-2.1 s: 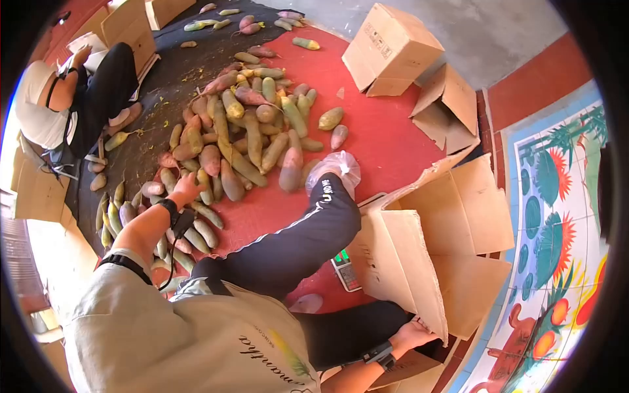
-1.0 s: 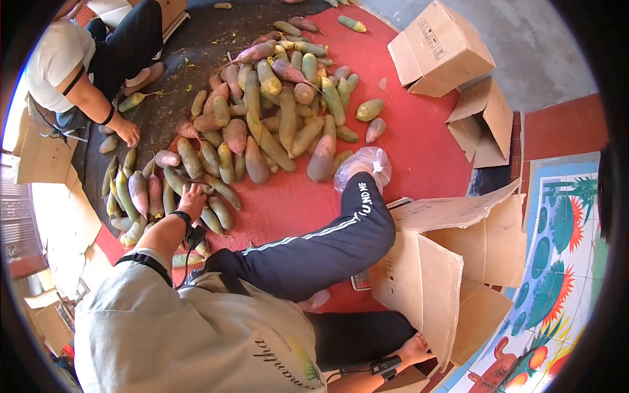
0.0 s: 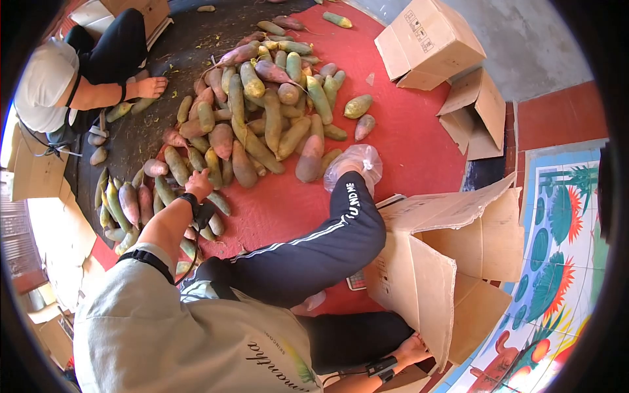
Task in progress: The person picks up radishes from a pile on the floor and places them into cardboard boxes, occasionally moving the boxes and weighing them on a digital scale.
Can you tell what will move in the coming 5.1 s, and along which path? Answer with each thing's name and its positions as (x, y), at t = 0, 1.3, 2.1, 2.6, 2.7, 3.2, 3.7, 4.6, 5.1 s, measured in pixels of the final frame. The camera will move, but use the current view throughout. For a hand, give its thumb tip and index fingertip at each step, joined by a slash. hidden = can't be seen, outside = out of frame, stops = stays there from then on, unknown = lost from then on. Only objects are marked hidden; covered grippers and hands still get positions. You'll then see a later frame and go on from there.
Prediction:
open cardboard box: (442, 263) (440, 261) (445, 277) (454, 277) (454, 277) (454, 277) (464, 272) (455, 265) (454, 256)
green radish with yellow end: (213, 167) (230, 175) (379, 234) (401, 368) (401, 367) (454, 344) (479, 317) (441, 282) hidden
left hand: (209, 185)/(207, 168) (233, 184)/(236, 182) (313, 280)/(328, 274) (352, 363)/(360, 366) (357, 362)/(366, 368) (416, 343)/(425, 349) (434, 283)/(463, 268) (429, 284)/(443, 285) (438, 291)/(446, 289)
right hand: (440, 347)/(439, 332) (440, 344)/(442, 329) (440, 387)/(442, 372) (453, 389)/(461, 357) (453, 389)/(454, 358) (485, 377)/(485, 359) (517, 333)/(508, 327) (464, 288)/(462, 293) (441, 292)/(437, 294)

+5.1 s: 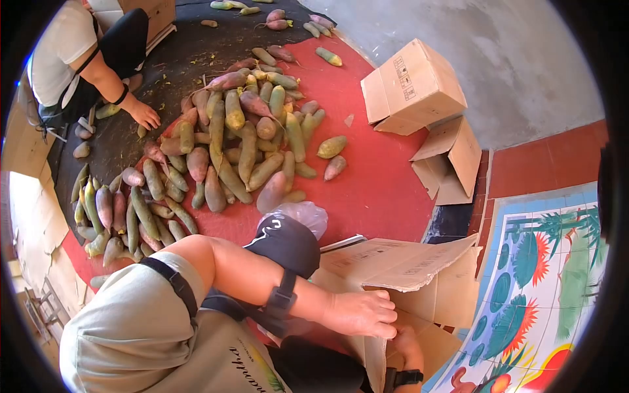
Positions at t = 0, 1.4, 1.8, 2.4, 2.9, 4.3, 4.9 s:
open cardboard box: (403, 300) (400, 307) (400, 307) (400, 307) (399, 300) (416, 305) (434, 330)
thick purple-grey radish: (272, 192) (272, 192) (272, 192) (272, 192) (277, 195) (260, 196) (382, 339)
left hand: (378, 332)/(385, 331) (322, 209)/(334, 186) (266, 198)/(271, 179) (263, 200)/(268, 185) (276, 191)/(285, 177) (254, 192)/(245, 183) (360, 329)/(369, 309)
right hand: (389, 331)/(385, 332) outside/(405, 392) outside (362, 390)/outside (361, 387)/outside (366, 386)/(384, 390) outside

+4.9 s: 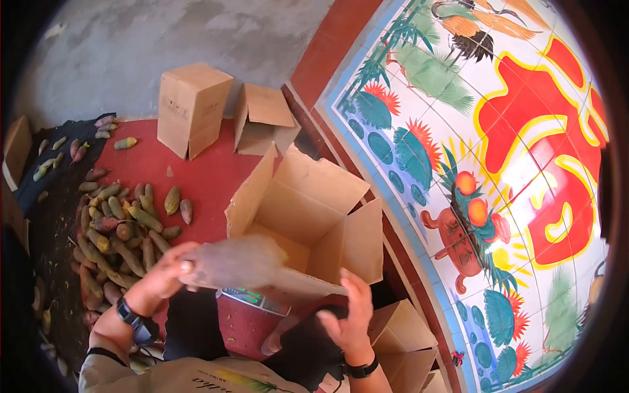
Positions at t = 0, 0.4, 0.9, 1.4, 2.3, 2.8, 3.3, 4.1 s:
open cardboard box: (305, 226) (305, 226) (297, 223) (283, 233) (274, 229) (288, 227) (313, 229) (314, 231)
thick purple-grey radish: (234, 263) (291, 285) (322, 238) (300, 235) (279, 268) (261, 251) stops
left hand: (188, 266)/(207, 256) (259, 275)/(269, 261) (251, 277)/(246, 258) (243, 288)/(239, 283) (246, 288)/(243, 283) (247, 278)/(247, 270) (248, 260)/(241, 235) (201, 235)/(191, 205)
right hand: (317, 311)/(344, 280) (310, 315)/(331, 268) (335, 251)/(349, 220) (307, 243)/(312, 218) (286, 274)/(283, 257) (304, 239)/(304, 235) (390, 300)/(392, 297) (375, 305)/(377, 299)

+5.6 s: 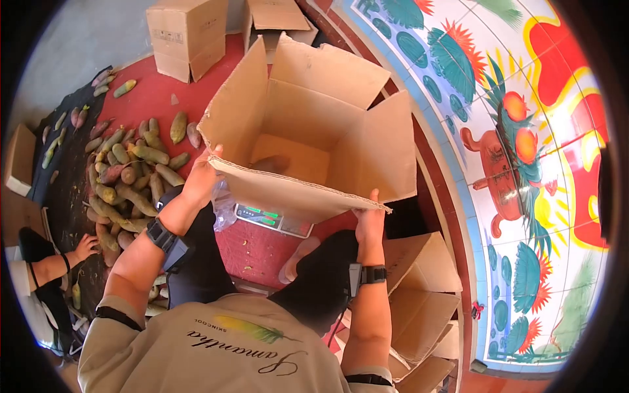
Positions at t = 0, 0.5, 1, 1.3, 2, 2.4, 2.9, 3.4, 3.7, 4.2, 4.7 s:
long green radish: (138, 199) (138, 199) (138, 199) (138, 199) (138, 199) (138, 199) (138, 199) (138, 199) (133, 198) (148, 200) (133, 124)
left hand: (220, 143)/(229, 141) (229, 141)/(238, 136) (231, 153)/(236, 142) (231, 152)/(234, 141) (191, 145)/(195, 131) (139, 216)/(141, 215) (154, 240)/(148, 238) (157, 211)/(142, 212) (154, 204)/(141, 213) (158, 209)/(161, 212) (133, 158)/(137, 144)
right hand: (378, 190)/(365, 188) (381, 198)/(370, 196) (381, 195)/(372, 192) (381, 195)/(373, 192) (385, 204)/(382, 197) (409, 211)/(398, 200) (406, 208)/(400, 198) (392, 199)/(393, 192) (385, 199)/(386, 192) (381, 201)/(383, 192) (384, 194)/(376, 187)

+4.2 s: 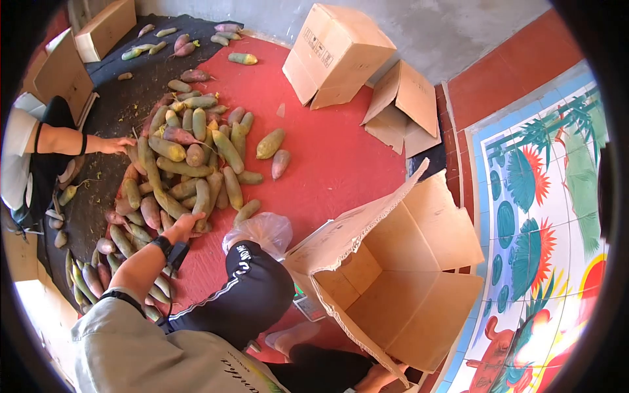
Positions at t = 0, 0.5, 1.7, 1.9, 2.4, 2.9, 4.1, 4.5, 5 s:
open cardboard box: (385, 270) (394, 269) (399, 276) (417, 307) (423, 318) (405, 288) (395, 278) (390, 273) (387, 273)
long green radish: (200, 201) (260, 177) hidden hidden hidden hidden hidden (181, 173) (181, 173)
left hand: (204, 215)/(204, 218) (237, 223)/(245, 193) (385, 310)/(387, 302) (389, 308)/(392, 301) (390, 310)/(395, 304) (353, 291)/(376, 266) (307, 266)/(316, 225) (209, 219)/(205, 207) (177, 228)/(169, 216)

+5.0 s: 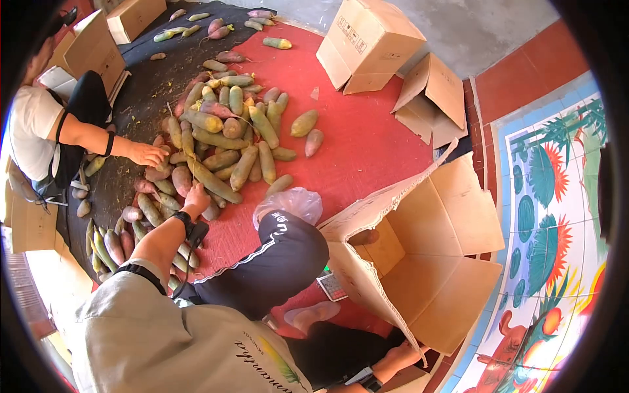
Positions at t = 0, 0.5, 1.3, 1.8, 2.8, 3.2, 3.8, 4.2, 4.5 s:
small dark green radish: (217, 198) (217, 198) (217, 198) (242, 196) (498, 379) (406, 301) hidden hidden hidden
left hand: (209, 196)/(201, 185) (199, 171)/(195, 172) (223, 215)/(221, 218) (234, 174)/(241, 180) (523, 279)/(507, 290) (418, 278)/(414, 273) (277, 146)/(276, 151) (202, 179)/(200, 176) (196, 184)/(193, 173)

